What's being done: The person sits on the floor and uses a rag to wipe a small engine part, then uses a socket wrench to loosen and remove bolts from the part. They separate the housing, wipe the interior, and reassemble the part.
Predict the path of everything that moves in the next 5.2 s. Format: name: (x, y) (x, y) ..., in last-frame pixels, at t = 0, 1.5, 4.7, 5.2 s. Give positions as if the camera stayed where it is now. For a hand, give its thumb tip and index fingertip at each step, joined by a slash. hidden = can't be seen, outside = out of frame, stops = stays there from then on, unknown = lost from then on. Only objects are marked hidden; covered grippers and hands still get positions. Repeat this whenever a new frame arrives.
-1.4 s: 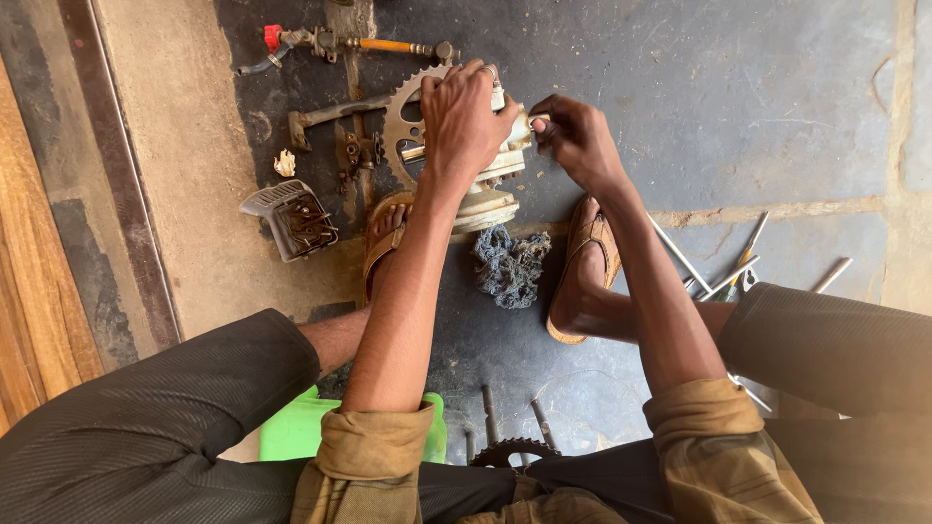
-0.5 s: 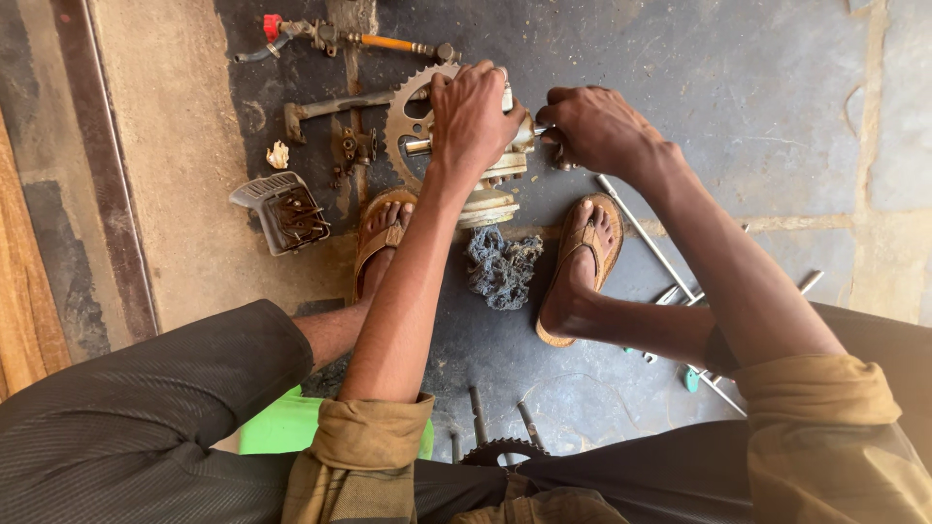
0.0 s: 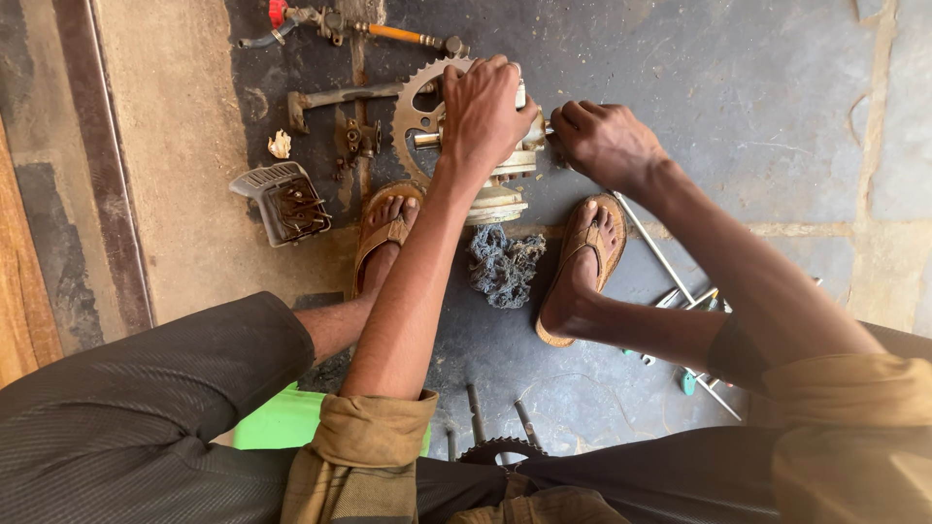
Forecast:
silver metal gearbox with shafts: (498, 148) (507, 144) hidden (498, 129)
blue-grey rag: (504, 266) (504, 266) (486, 275) (508, 254)
right hand: (556, 140)/(561, 128) (560, 108)/(561, 139) (491, 292)/(464, 254) (548, 215)/(526, 208)

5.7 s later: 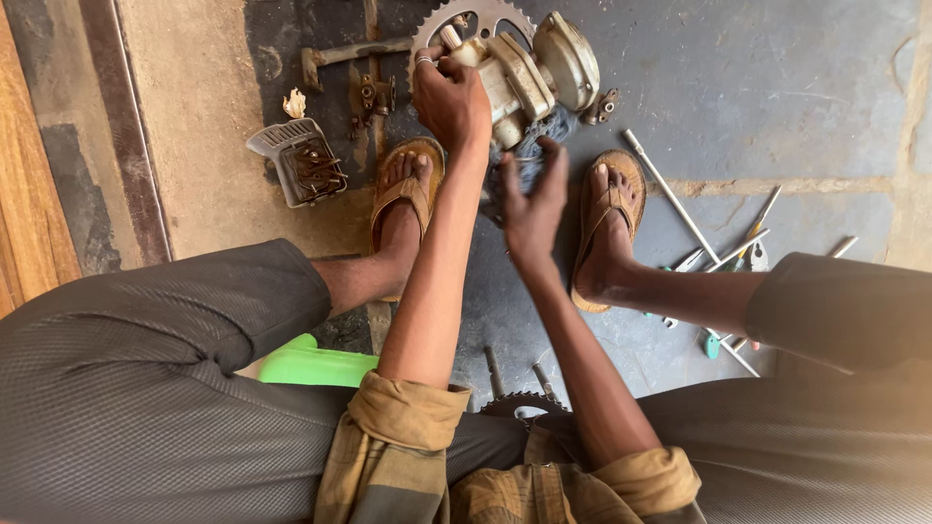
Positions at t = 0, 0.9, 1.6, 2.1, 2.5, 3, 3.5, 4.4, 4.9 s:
silver metal gearbox with shafts: (513, 82) (506, 89) (509, 96) (501, 98) (499, 98) (497, 92) (504, 89) (500, 95) (504, 98)
blue-grey rag: (527, 163) (497, 196) (586, 194) (518, 166) (516, 175) (550, 187) (499, 222) stops
left hand: (446, 45)/(450, 39) (444, 58)/(443, 52) (448, 64)/(448, 57) (439, 71)/(437, 65) (438, 73)/(437, 63) (438, 58)/(435, 48) (440, 60)/(441, 55) (435, 67)/(433, 62) (436, 71)/(438, 66)
right hand: (526, 151)/(549, 139) (525, 151)/(505, 179) (618, 187)/(620, 190) (508, 176)/(534, 157) (526, 165)/(528, 161) (522, 185)/(548, 164) (591, 67)/(576, 74) (575, 109)/(573, 101) (597, 67)/(589, 78)

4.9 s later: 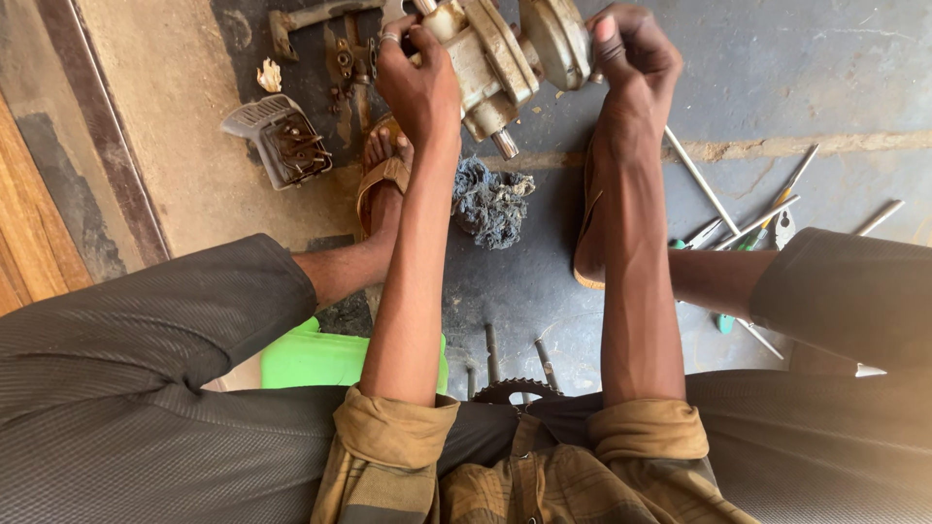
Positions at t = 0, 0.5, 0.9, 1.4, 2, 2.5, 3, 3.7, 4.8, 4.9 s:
silver metal gearbox with shafts: (494, 60) (499, 62) (501, 63) (504, 59) (511, 54) (509, 49) (508, 51) (512, 54) (494, 42) (496, 44)
blue-grey rag: (491, 204) (491, 204) (491, 204) (482, 210) (501, 148) (499, 165) (540, 153) (502, 152) (505, 160) (526, 163)
left hand: (418, 30)/(421, 22) (421, 34)/(427, 20) (422, 28)/(431, 19) (422, 19)/(429, 10) (428, 17)/(438, 12) (431, 15)/(435, 7) (428, 17)/(437, 10) (428, 21)/(440, 15) (419, 3)/outside (419, 0)/outside
right hand: (597, 22)/(588, 34) (596, 33)/(586, 51) (593, 64)/(588, 58) (467, 221)/(457, 200) (505, 133)/(523, 118) (535, 106)/(510, 117) (556, 130)/(593, 107) (514, 151)/(542, 118) (513, 147)/(541, 136) (540, 153)/(589, 130)

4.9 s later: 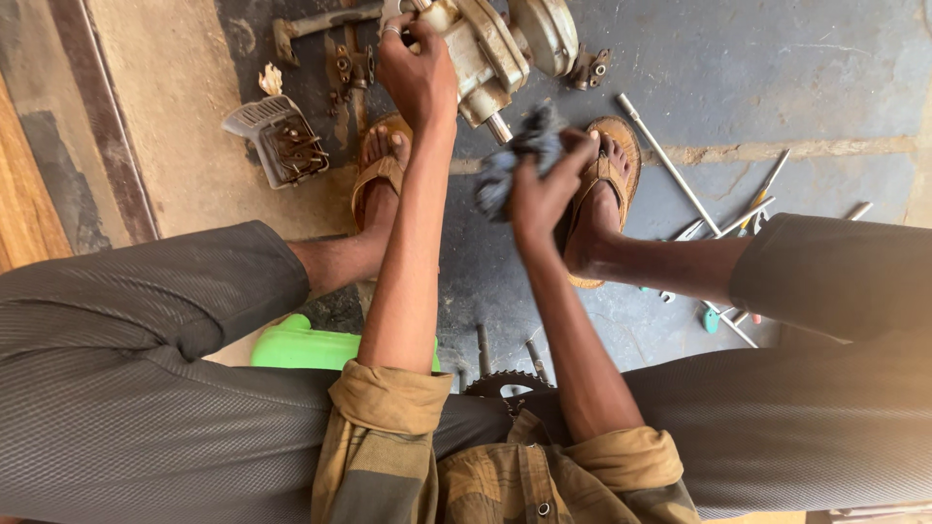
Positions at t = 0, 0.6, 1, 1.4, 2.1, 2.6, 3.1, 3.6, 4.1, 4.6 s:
blue-grey rag: (515, 160) (480, 174) (514, 132) (476, 189) (488, 180) (538, 179) (494, 189) (508, 239) stops
left hand: (415, 8)/(420, 5) (422, 19)/(419, 13) (421, 22)/(432, 18) (414, 13)/(419, 8) (415, 19)/(414, 13) (430, 17)/(429, 12) (425, 5)/outside (430, 28)/(425, 21) (418, 28)/(421, 19) (419, 32)/(419, 22)
right hand: (529, 154)/(575, 134) (490, 129)/(520, 107) (498, 150)/(511, 118) (468, 199)/(469, 173) (510, 121)/(484, 134) (584, 148)/(562, 139) (516, 153)/(524, 174) (502, 141)/(509, 134) (515, 133)/(502, 148) (518, 132)/(503, 143)

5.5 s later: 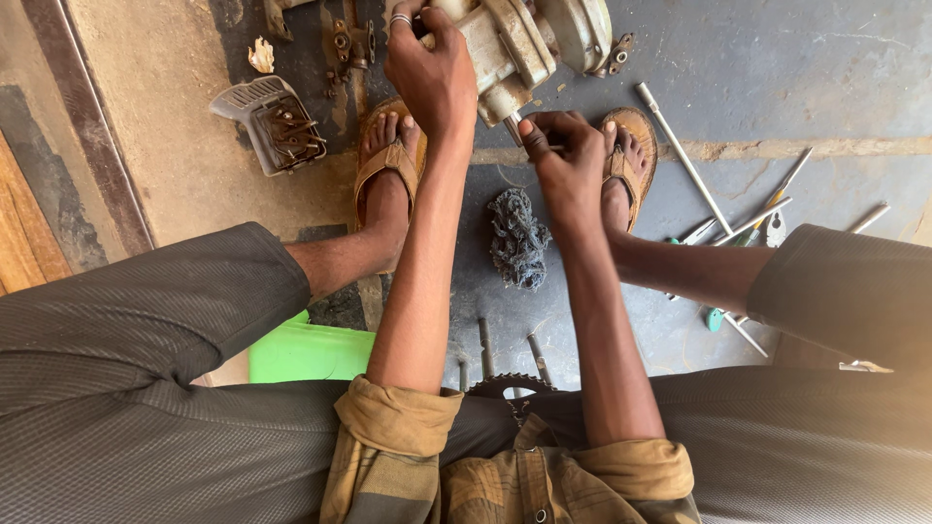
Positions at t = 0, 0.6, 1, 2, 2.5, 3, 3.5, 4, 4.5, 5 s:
left hand: (428, 10)/(439, 4) (426, 9)/(441, 8) (427, 8)/(438, 8) (424, 3)/(434, 10) (422, 3)/(431, 3) (427, 3)/(438, 17) (432, 0)/(443, 28) (427, 3)/(438, 19) (421, 1)/(432, 1) outside
right hand: (516, 125)/(519, 125) (529, 125)/(523, 129) (530, 122)/(519, 126) (530, 121)/(523, 131) (507, 133)/(510, 134) (507, 139)/(519, 129) (536, 132)/(509, 146) (530, 121)/(512, 135) (513, 120)/(515, 120) (501, 115)/(508, 146)

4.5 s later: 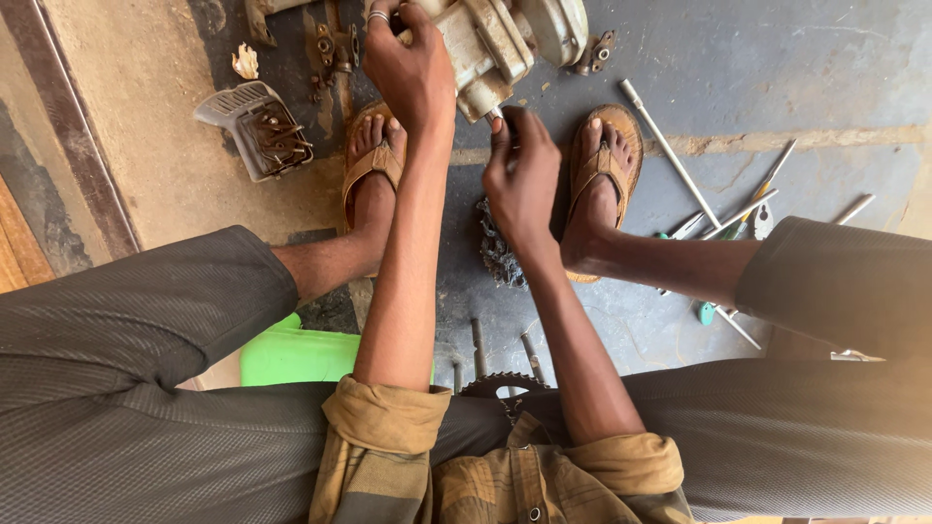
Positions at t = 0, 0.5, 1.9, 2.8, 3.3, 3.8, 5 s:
silver metal gearbox with shafts: (489, 42) (481, 37) (499, 46) (528, 49) outside outside outside
left hand: (404, 3)/(414, 3) outside outside (536, 12)/(475, 47) outside outside (501, 4)/outside
right hand: (499, 119)/(501, 120) (486, 114)/(496, 146) (432, 140)/(439, 138) (511, 140)/(575, 43) (504, 61)/outside (522, 33)/outside outside

